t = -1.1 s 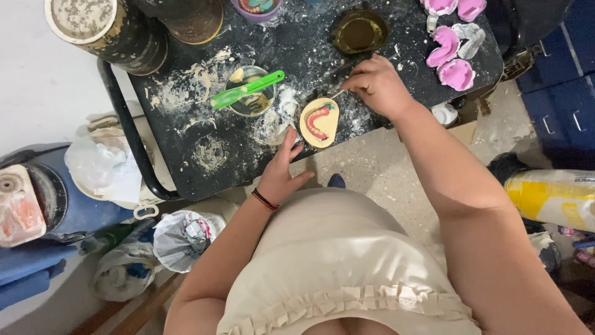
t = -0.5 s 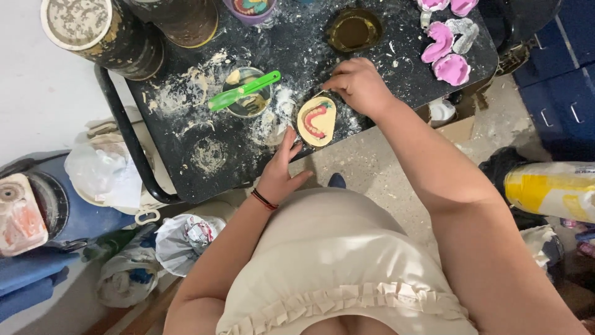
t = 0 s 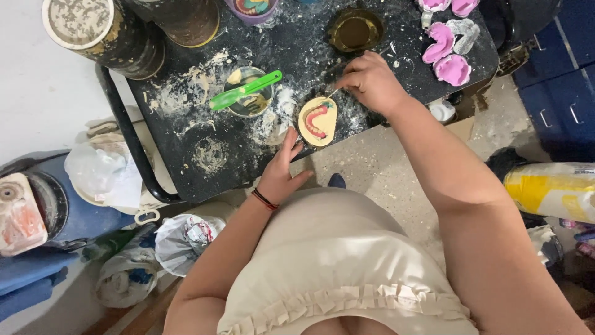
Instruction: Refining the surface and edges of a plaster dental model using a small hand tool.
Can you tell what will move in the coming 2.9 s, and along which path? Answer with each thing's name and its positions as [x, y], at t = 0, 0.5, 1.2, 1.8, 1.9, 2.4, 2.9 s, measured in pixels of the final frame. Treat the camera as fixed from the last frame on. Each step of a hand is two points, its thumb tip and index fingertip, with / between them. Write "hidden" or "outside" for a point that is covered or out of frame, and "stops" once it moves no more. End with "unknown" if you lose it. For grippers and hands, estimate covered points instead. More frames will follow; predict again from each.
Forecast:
small thin sculpting tool: [336, 91] [346, 101] [343, 127] [321, 124] [288, 114] [321, 129] [351, 143]
left hand: [312, 172]/[290, 127] [311, 172]/[291, 128] [309, 174]/[292, 127] [260, 139]/[236, 99] [265, 127]/[230, 67] [276, 102]/[243, 52] [324, 157]/[301, 91]
right hand: [346, 87]/[335, 86] [354, 96]/[349, 97] [355, 126]/[347, 124] [329, 133]/[324, 124] [297, 122]/[295, 112] [294, 113]/[294, 112] [350, 123]/[342, 132]

